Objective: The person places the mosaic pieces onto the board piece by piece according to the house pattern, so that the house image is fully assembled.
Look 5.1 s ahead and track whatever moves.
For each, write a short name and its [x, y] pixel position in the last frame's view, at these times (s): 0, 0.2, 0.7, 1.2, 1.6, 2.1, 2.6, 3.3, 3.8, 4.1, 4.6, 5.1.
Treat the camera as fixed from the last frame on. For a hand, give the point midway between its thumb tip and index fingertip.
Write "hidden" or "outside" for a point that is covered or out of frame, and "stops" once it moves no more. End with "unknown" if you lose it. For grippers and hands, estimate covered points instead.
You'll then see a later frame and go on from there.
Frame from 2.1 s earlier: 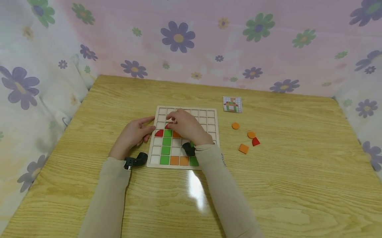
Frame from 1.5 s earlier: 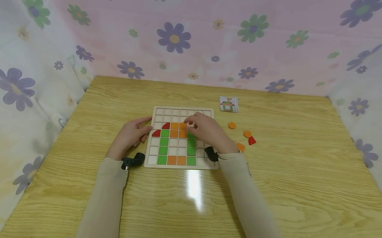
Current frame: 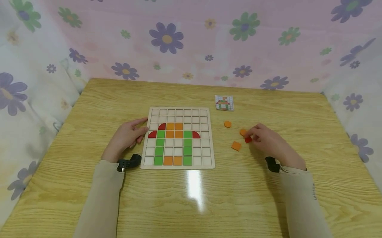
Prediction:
red quarter-circle tile: [248, 140] [249, 140] [252, 141] [253, 142] [248, 133] [233, 127] [212, 124] [198, 119] [190, 122] [186, 125] stops
right hand: [252, 139] [253, 141] [257, 143] [256, 143] [250, 136] [233, 131] [213, 127] [199, 121] [192, 123] [189, 125] [190, 126] [191, 127]

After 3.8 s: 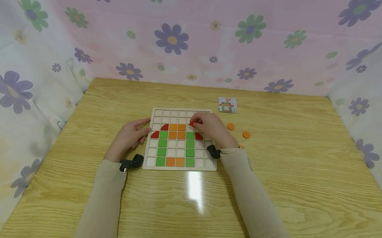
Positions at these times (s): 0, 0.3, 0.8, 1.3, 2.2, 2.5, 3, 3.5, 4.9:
right hand: [195, 125] [192, 126] [193, 127] [194, 128] [199, 129] [207, 133] [221, 138] [233, 141] [240, 148]

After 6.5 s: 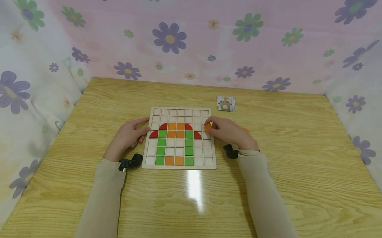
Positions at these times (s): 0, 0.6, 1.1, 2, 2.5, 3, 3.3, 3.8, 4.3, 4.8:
orange square tile: [208, 128] [194, 123] [185, 120] [181, 119] stops
right hand: [209, 128] [198, 123] [190, 119] [186, 119] [185, 118] [187, 118] [190, 120] [203, 123] [215, 123] [225, 122]

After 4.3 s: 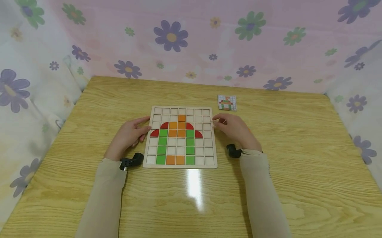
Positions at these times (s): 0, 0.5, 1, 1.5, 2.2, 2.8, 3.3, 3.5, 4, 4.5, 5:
orange round tile: [231, 124] [230, 123] [230, 123] [231, 124] [229, 122] [219, 120] [215, 119] [211, 117] [203, 115] [194, 114] [189, 112]
right hand: [217, 123] [226, 121] [232, 122] [234, 125] [231, 122] [221, 121] [217, 119] [213, 118] [205, 115] [197, 113] [191, 112]

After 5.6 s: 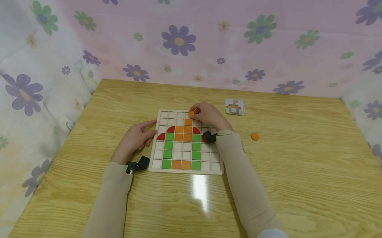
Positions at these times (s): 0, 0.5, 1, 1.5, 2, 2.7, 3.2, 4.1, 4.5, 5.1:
right hand: [194, 114] [192, 114] [193, 113] [200, 112] [209, 116] [232, 124] [244, 125] [255, 132] [256, 137] [254, 131]

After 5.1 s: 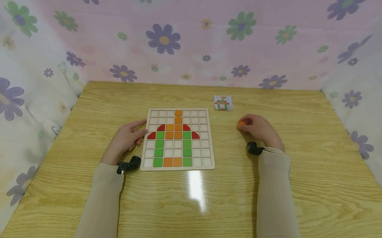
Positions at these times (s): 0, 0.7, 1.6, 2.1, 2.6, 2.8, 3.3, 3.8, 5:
orange round tile: [241, 124] [220, 120] [198, 113] [192, 112] [188, 112] [187, 112] stops
right hand: [242, 125] [221, 120] [201, 113] [194, 111] [191, 112] [189, 112] [189, 113] [189, 113] [191, 109]

